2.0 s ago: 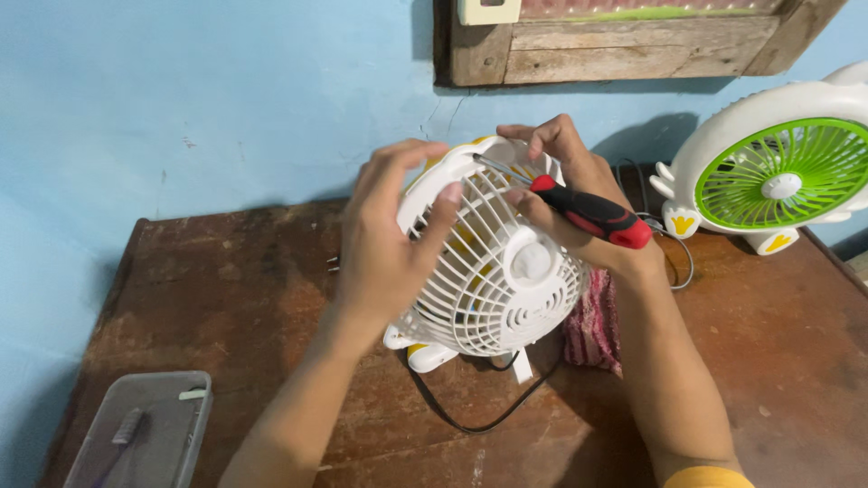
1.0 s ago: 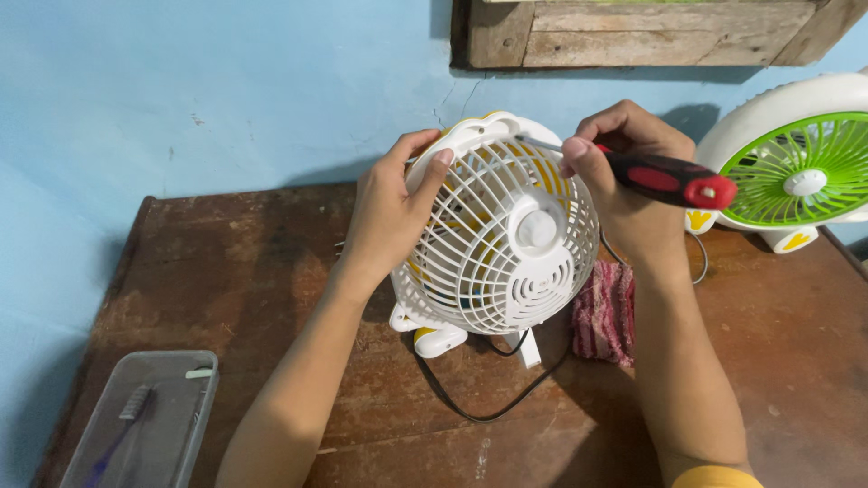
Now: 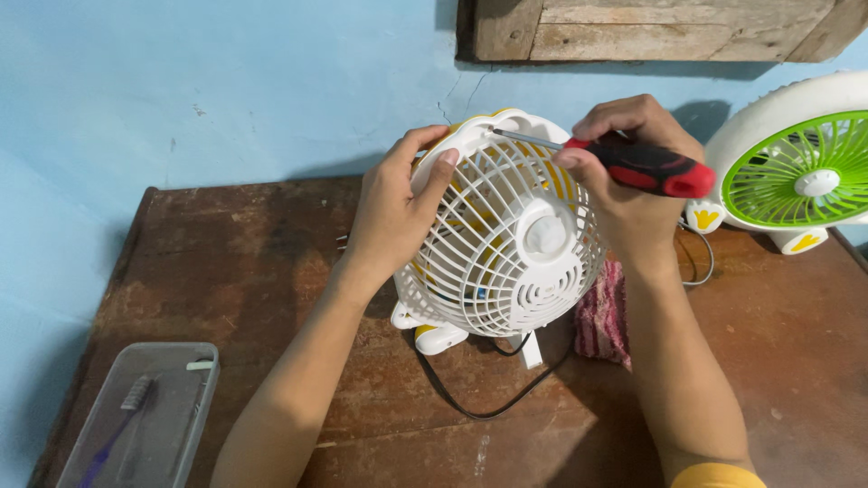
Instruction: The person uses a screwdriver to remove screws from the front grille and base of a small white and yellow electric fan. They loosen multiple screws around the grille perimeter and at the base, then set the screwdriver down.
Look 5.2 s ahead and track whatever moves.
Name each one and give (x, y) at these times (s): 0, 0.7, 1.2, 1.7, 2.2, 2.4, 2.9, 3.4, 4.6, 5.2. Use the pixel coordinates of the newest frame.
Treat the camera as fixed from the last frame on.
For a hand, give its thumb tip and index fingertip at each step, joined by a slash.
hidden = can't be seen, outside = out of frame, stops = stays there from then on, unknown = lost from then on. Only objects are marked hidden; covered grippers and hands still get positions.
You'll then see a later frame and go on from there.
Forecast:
white and yellow fan: (499, 230) (494, 231) (487, 229) (468, 205) (462, 195) stops
red and black screwdriver: (613, 157) (574, 155) (556, 164) (535, 144) (498, 110) (489, 101) (499, 101) (505, 108) (511, 96) (515, 116)
left hand: (457, 152)/(449, 130) (444, 152)/(441, 135) (439, 151)/(436, 129) (431, 130)/(427, 101) (399, 124)/(399, 102) (396, 121)/(397, 102) (399, 123)/(398, 102) (401, 124)/(399, 100) stops
right hand: (554, 147)/(585, 142) (534, 171)/(573, 146) (545, 181)/(568, 133) (527, 168)/(554, 131) (500, 133)/(520, 97) (490, 117)/(508, 80) (519, 131)/(513, 83) (519, 140)/(518, 93) (549, 123)/(541, 94) (530, 140)/(537, 91)

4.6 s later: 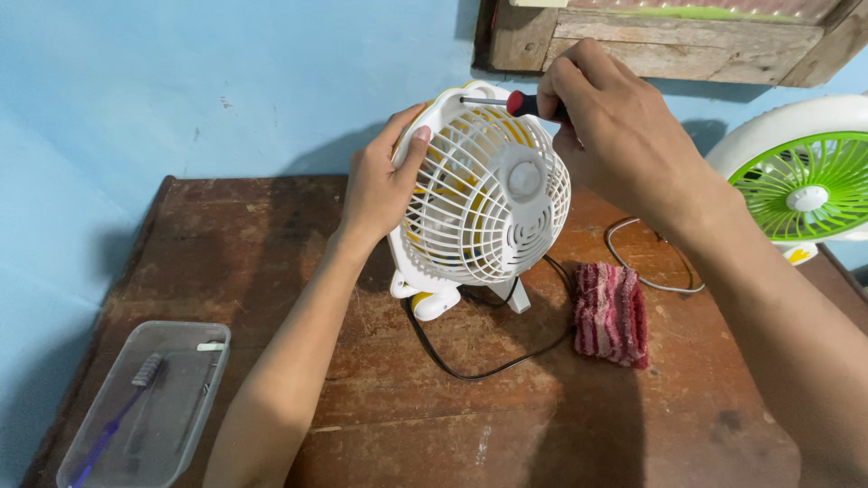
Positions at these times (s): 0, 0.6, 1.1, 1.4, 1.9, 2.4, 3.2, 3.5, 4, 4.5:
red and black screwdriver: (529, 104) (532, 123) (535, 120) (539, 116) (534, 120) (528, 128) (529, 126) (531, 131) (535, 134) (536, 137)
left hand: (426, 134)/(424, 110) (428, 133)/(425, 106) (431, 135)/(428, 108) (432, 135)/(429, 107) (434, 135)/(430, 106) (434, 137)/(430, 109) (434, 143)/(431, 110) (433, 142)/(429, 109) (396, 130)/(430, 112) (421, 142)/(432, 117)
right hand: (563, 131)/(557, 104) (544, 147)/(553, 101) (543, 144)/(552, 105) (530, 128)/(554, 98) (534, 110)/(559, 110) (535, 143)/(539, 120) (536, 123)/(546, 86) (533, 134)/(537, 89) (536, 148)/(537, 96) (529, 156)/(544, 109)

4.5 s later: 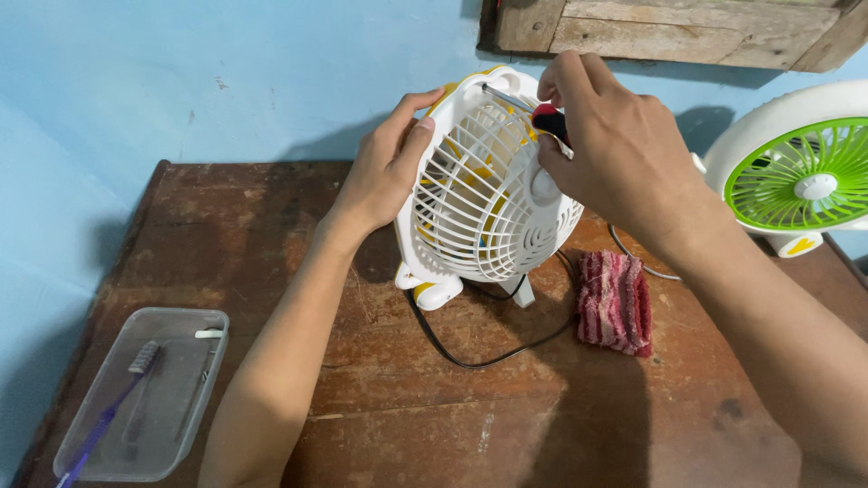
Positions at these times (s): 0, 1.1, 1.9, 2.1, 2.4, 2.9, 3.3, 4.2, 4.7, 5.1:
red and black screwdriver: (549, 119) (542, 118) (543, 117) (551, 125) (614, 125) (647, 164) (705, 157) (605, 186) (598, 176) (600, 170)
left hand: (428, 125)/(439, 99) (438, 130)/(439, 87) (432, 132)/(432, 92) (426, 130)/(425, 89) (425, 121)/(430, 84) (418, 112)/(437, 86) (409, 96)/(430, 77) (407, 106)/(423, 83) (399, 139)/(413, 128) (386, 211)/(399, 191)
right hand: (541, 139)/(559, 89) (540, 135)/(548, 106) (552, 108)/(563, 72) (535, 134)/(565, 77) (610, 130)/(615, 114) (650, 174)/(661, 152) (697, 181)/(776, 155) (596, 182)/(598, 160) (584, 175)/(575, 180) (580, 169)/(574, 173)

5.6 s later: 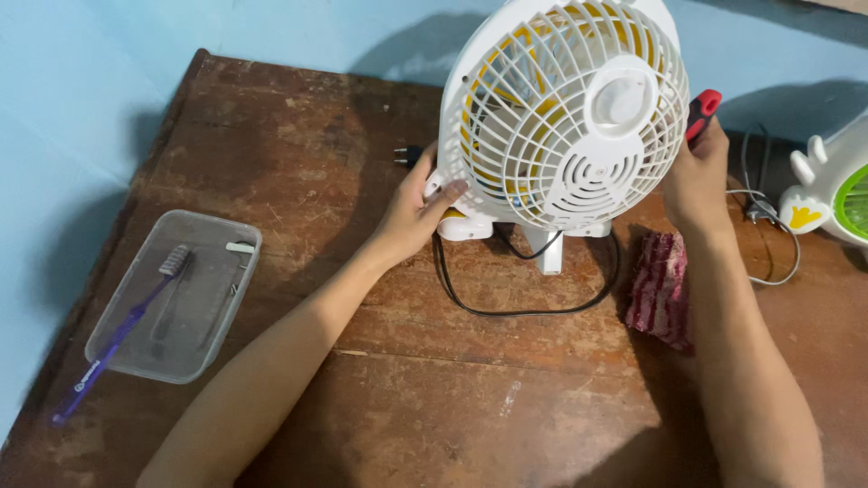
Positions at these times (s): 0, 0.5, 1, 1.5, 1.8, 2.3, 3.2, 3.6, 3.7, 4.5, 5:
white and yellow fan: (559, 125) (557, 124) (563, 141) (523, 156) (529, 155) (548, 135) (576, 129) (568, 134) (565, 134) (564, 138) (554, 138)
red and black screwdriver: (697, 119) (635, 275) (427, 261) (209, 223) (254, 235) (239, 241) (513, 195) (487, 199) (489, 196) (482, 203) (526, 176)
left hand: (463, 183)/(455, 137) (467, 191)/(453, 136) (470, 203)/(464, 150) (482, 192)/(466, 135) (483, 193)/(469, 138) (477, 199)/(460, 144) (503, 224)/(486, 186) (500, 227)/(482, 183) (499, 228)/(481, 182) (495, 224)/(482, 190) (500, 215)/(487, 185)
right hand: (663, 117)/(660, 108) (616, 274)/(644, 252) (419, 279)/(428, 237) (224, 244)/(204, 208) (253, 259)/(245, 237) (251, 258)/(230, 220) (489, 213)/(497, 193) (469, 203)/(484, 184) (470, 201)/(486, 185) (471, 205)/(481, 186) (493, 189)/(514, 181)

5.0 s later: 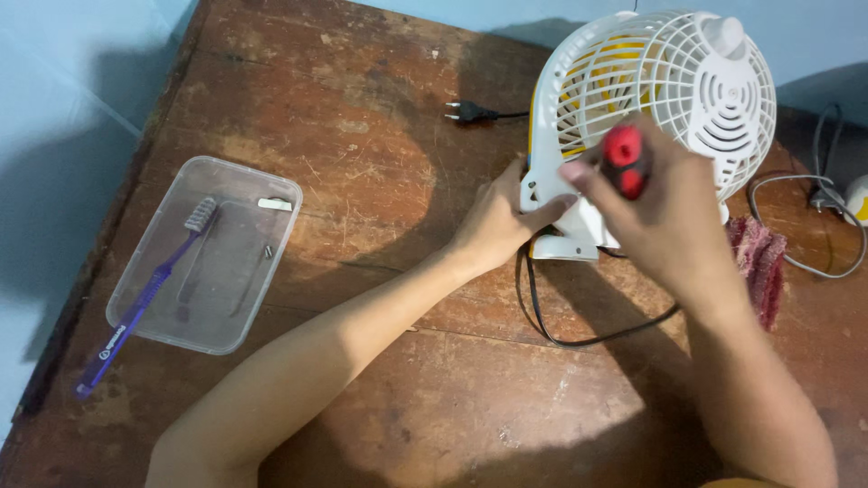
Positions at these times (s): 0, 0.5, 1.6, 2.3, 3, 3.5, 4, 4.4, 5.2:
white and yellow fan: (644, 122) (632, 145) (629, 141) (630, 141) (631, 140) (627, 138) (644, 134) (631, 138) (631, 137)
red and black screwdriver: (621, 165) (655, 132) (652, 130) (637, 135) (619, 133) (617, 117) (609, 115) (601, 125) (602, 118)
right hand: (580, 177)/(603, 170) (709, 93)/(709, 95) (693, 100)/(701, 94) (668, 107)/(688, 99) (624, 114)/(659, 79) (668, 65)/(683, 27) (621, 92)/(643, 41) (620, 105)/(635, 57) (636, 87)/(644, 55)

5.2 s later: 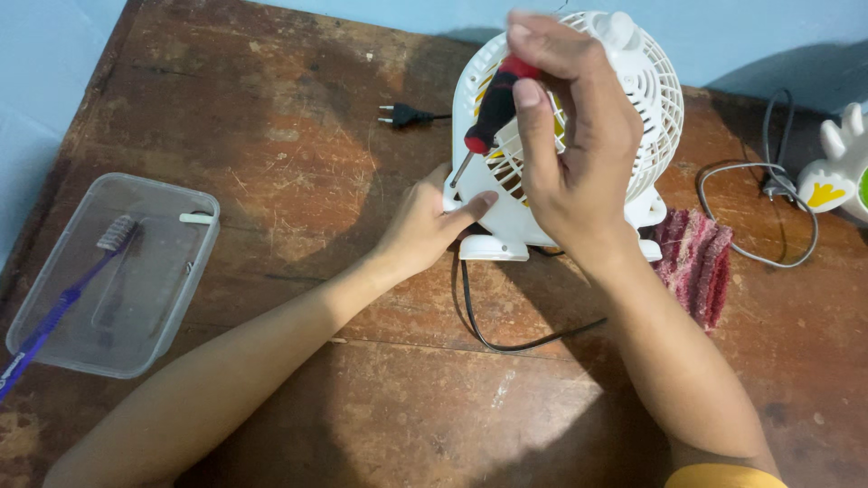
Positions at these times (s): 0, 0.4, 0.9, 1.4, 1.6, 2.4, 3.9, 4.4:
white and yellow fan: (559, 136) (561, 134) (562, 135) (562, 132) (575, 131) (574, 121) (584, 127) (572, 129)
red and black screwdriver: (491, 119) (491, 128) (480, 122) (489, 123) (510, 141) (496, 166) (498, 162) (487, 160)
right hand: (518, 85)/(526, 51) (500, 96)/(510, 50) (500, 103)/(494, 53) (507, 102)/(509, 49) (506, 128)/(524, 82) (490, 156)/(484, 108) (505, 153)/(537, 115) (487, 158)/(504, 123)

